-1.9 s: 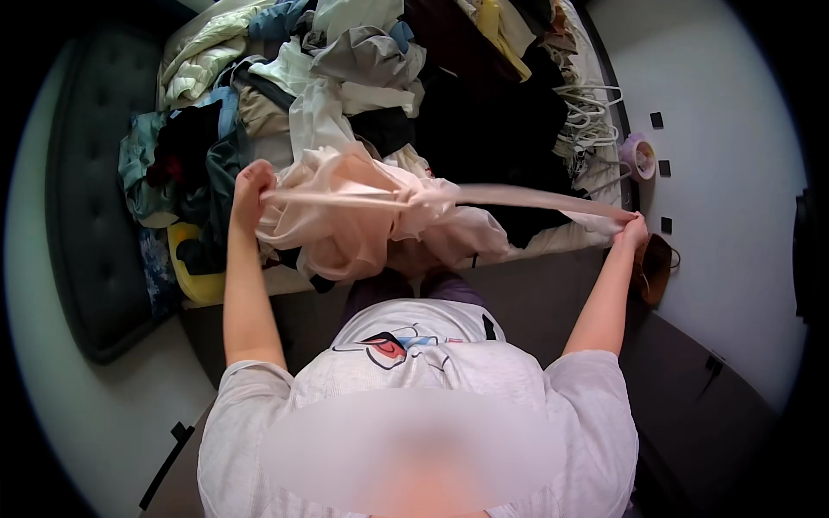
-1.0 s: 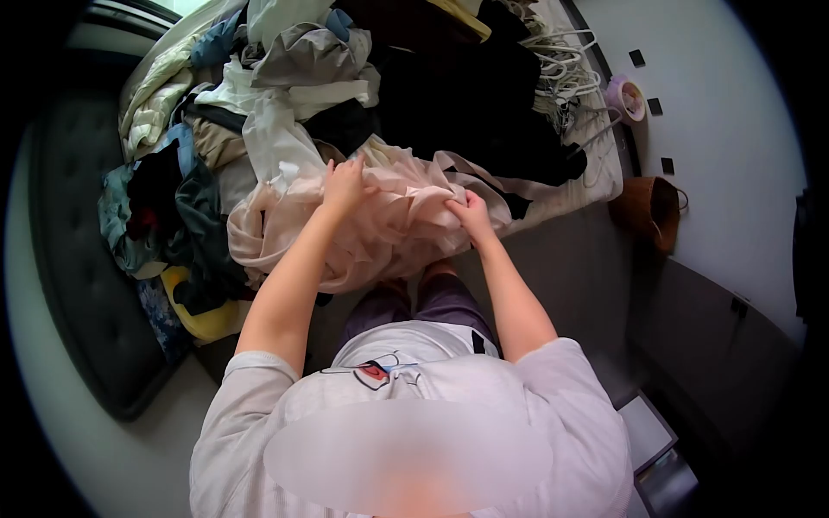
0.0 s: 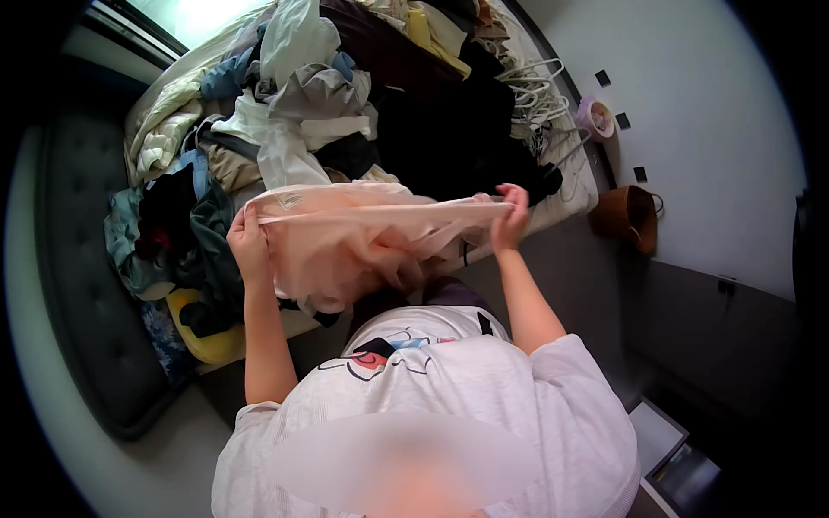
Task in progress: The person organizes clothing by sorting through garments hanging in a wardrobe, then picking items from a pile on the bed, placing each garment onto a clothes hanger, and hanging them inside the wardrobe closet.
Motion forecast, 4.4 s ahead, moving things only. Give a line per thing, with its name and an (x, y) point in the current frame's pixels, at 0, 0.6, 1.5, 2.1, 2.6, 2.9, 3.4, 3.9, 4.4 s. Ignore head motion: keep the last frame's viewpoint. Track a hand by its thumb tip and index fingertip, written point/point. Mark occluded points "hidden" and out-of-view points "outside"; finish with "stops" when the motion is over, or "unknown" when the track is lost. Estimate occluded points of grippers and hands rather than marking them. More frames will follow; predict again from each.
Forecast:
pink blouse with neck ties: (363, 243) (394, 220) (437, 178) (445, 163) (455, 163) (463, 168) (496, 277) (351, 503) outside
gray hanger: (567, 162) (567, 162) (573, 150) (588, 138) (604, 100) (537, 155) (540, 231) hidden hidden
left hand: (250, 206)/(262, 202) (287, 170)/(300, 165) (358, 155)/(349, 160) (401, 188)/(395, 187) (400, 170)/(398, 169) (408, 159)/(407, 166) (437, 277)/(423, 264) outside outside
right hand: (511, 191)/(507, 185) (524, 278)/(528, 273) (545, 147)/(543, 150) (578, 142)/(576, 147) (614, 121)/(615, 128) (585, 150)/(590, 153) (536, 147)/(543, 140) (376, 429)/(355, 432) (315, 502)/(284, 500)

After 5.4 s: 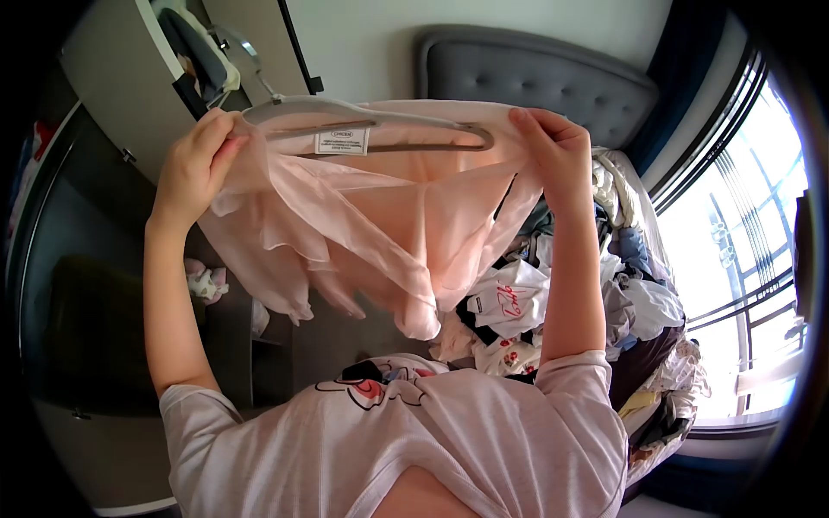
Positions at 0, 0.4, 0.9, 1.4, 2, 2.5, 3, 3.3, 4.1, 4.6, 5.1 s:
pink blouse with neck ties: (376, 214) (340, 181) (279, 154) (219, 175) (166, 191) (130, 226) (121, 293) (123, 293) (64, 256) (57, 285) (112, 271)
gray hanger: (337, 123) (258, 69) (159, 64) (150, 92) (111, 133) (94, 196) (92, 290) (79, 280) (40, 263) (40, 285) hidden
olive green blouse on a hanger: (110, 324) (110, 324) (110, 324) (110, 324) (110, 324) (110, 324) (110, 324) (110, 324) (95, 327) (109, 333) (94, 333)
left hand: (237, 138)/(235, 121) (192, 95)/(190, 86) (114, 146)/(100, 117) (83, 194)/(89, 184) (76, 199)/(79, 199) (70, 242)/(61, 231) (68, 263)/(71, 275) (46, 272)/(49, 282) (43, 298)/(34, 294) (40, 290)/(36, 306) (129, 314)/(121, 322)
right hand: (517, 114)/(508, 114) (331, 75)/(331, 46) outside (227, 31)/(240, 37) (163, 88)/(170, 76) (121, 163)/(130, 156) (104, 252)/(110, 245) (89, 250)/(95, 244) (48, 241)/(51, 238) (62, 298)/(61, 292) (268, 314)/(277, 313)

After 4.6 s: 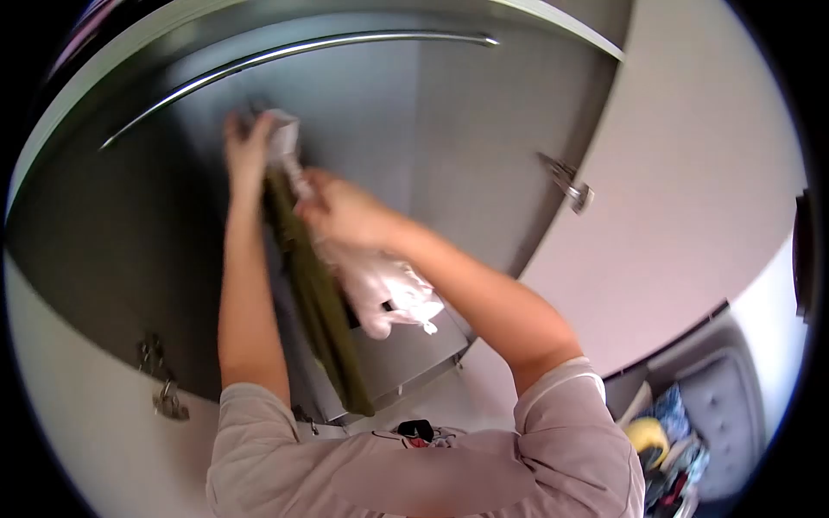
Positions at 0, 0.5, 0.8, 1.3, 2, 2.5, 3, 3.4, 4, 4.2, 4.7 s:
pink blouse with neck ties: (356, 265) (501, 407) (531, 440) (531, 440) hidden hidden hidden hidden hidden hidden hidden
olive green blouse on a hanger: (311, 291) (288, 265) (288, 265) hidden hidden hidden hidden hidden hidden hidden hidden
pink blouse with pearl collar: hidden (602, 512) (602, 512) (602, 512) outside outside hidden hidden hidden hidden hidden
left hand: (265, 117)/(234, 117) (358, 301)/(335, 288) (425, 431)/(420, 432) (588, 475)/(581, 479) outside outside unknown
right hand: (305, 216)/(308, 190) (492, 473)/(493, 471) outside outside outside outside unknown

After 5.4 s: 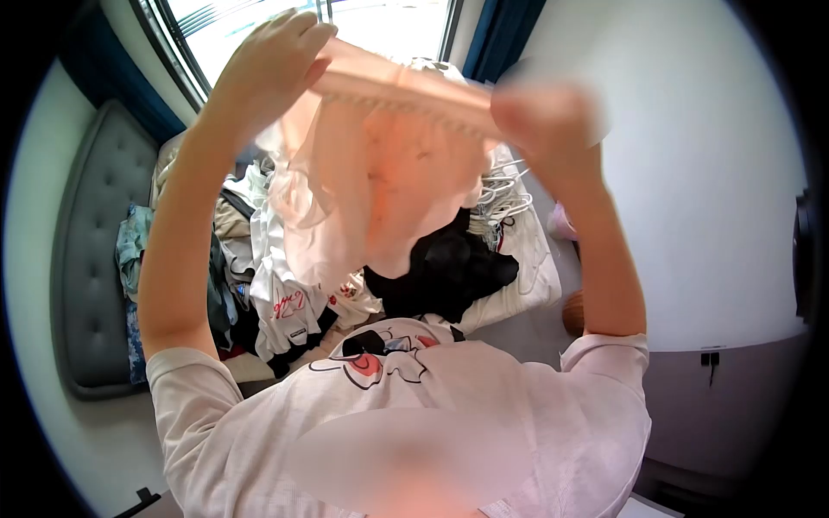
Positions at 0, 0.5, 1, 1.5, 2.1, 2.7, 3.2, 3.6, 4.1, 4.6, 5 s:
pink blouse with pearl collar: (382, 168) (414, 243) (399, 272) (396, 318) (387, 281) (359, 290) (357, 291) (376, 276) (376, 265) (379, 271) (381, 273)
white hanger: hidden hidden hidden (502, 211) (497, 205) (479, 197) (544, 193) (532, 171) (447, 175) (439, 177) (425, 182)
tangled bunch of white hangers: hidden hidden hidden (486, 224) (486, 224) (487, 193) (515, 189) (492, 175) (402, 207) (397, 226) (383, 213)
left hand: (322, 58)/(331, 35) (356, 296)/(352, 287) (379, 333)/(385, 344) (408, 387)/(400, 394) (348, 348)/(350, 356) (274, 327)/(306, 324) (271, 317)/(302, 315) (335, 265)/(351, 258) (400, 208)/(390, 218) (427, 231)/(423, 232) (406, 211)/(406, 222)
right hand: (503, 114)/(506, 93) (459, 286)/(461, 285) (490, 237)/(493, 238) (494, 228)/(500, 229) (489, 190)/(488, 198) (495, 195)/(489, 201) (574, 182)/(564, 191) (573, 185)/(564, 200) (553, 178)/(539, 201) (534, 169)/(525, 192) (508, 181)/(503, 199)

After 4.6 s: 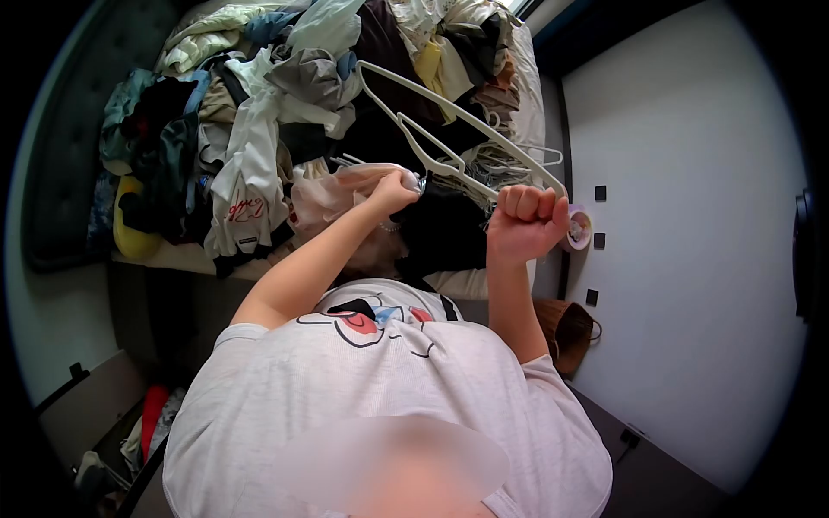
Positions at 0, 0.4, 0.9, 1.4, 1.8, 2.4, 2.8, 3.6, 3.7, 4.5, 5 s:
pink blouse with pearl collar: (343, 214) (340, 220) (348, 209) (366, 222) (361, 228) (211, 201) (134, 265) (118, 300) (116, 308) (83, 379) hidden
white hanger: (447, 142) (433, 136) (443, 141) (461, 159) (426, 73) (416, 102) (216, 195) hidden hidden hidden hidden
tangled bunch of white hangers: (382, 171) (368, 153) (351, 156) (353, 169) (354, 178) (356, 191) stops
left hand: (414, 190)/(409, 188) (397, 161)/(392, 173) (409, 184)/(402, 188) (413, 162)/(405, 170) (394, 138)/(397, 147) (115, 107)/(146, 82) (87, 176)/(107, 154) unknown
right hand: (570, 199)/(543, 216) (529, 183)/(513, 199) (546, 207)/(528, 220) (429, 208)/(451, 179) (379, 149)/(417, 101) (465, 132)/(467, 102) (207, 189)/(192, 174) (150, 224)/(124, 205) (169, 225)/(157, 218) unknown

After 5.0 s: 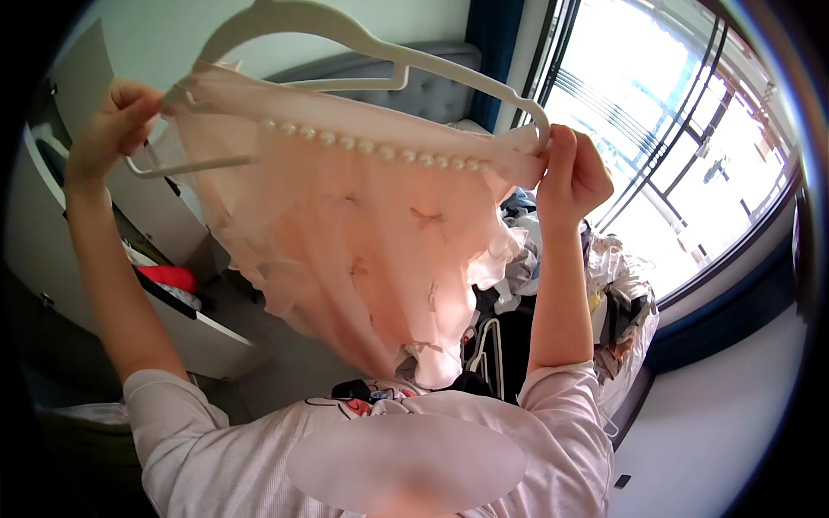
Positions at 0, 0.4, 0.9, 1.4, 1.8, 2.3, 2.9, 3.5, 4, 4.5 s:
pink blouse with pearl collar: (369, 227) (265, 247) (184, 214) (132, 250) (117, 263) (165, 218) (215, 159) (210, 153) (183, 219) (120, 280)
white hanger: (337, 84) (220, 119) (149, 96) (111, 173) (105, 229) (168, 112) (233, 38) (192, 75) (94, 187) hidden
left hand: (153, 103)/(158, 121) (129, 114)/(138, 125) (83, 136)/(97, 130) (95, 194)/(96, 180) (92, 222)/(84, 218) (122, 209)/(99, 173) (127, 174)/(134, 172) (101, 160)/(98, 154) (80, 160)/(78, 164) unknown
right hand: (560, 127)/(548, 139) (325, 26)/(373, 41) (235, 29)/(261, 24) (167, 131)/(168, 115) (194, 221)/(143, 190) (225, 87)/(239, 77) outside (240, 17)/(251, 20) (193, 132)/(195, 111) (217, 175)/(213, 186)

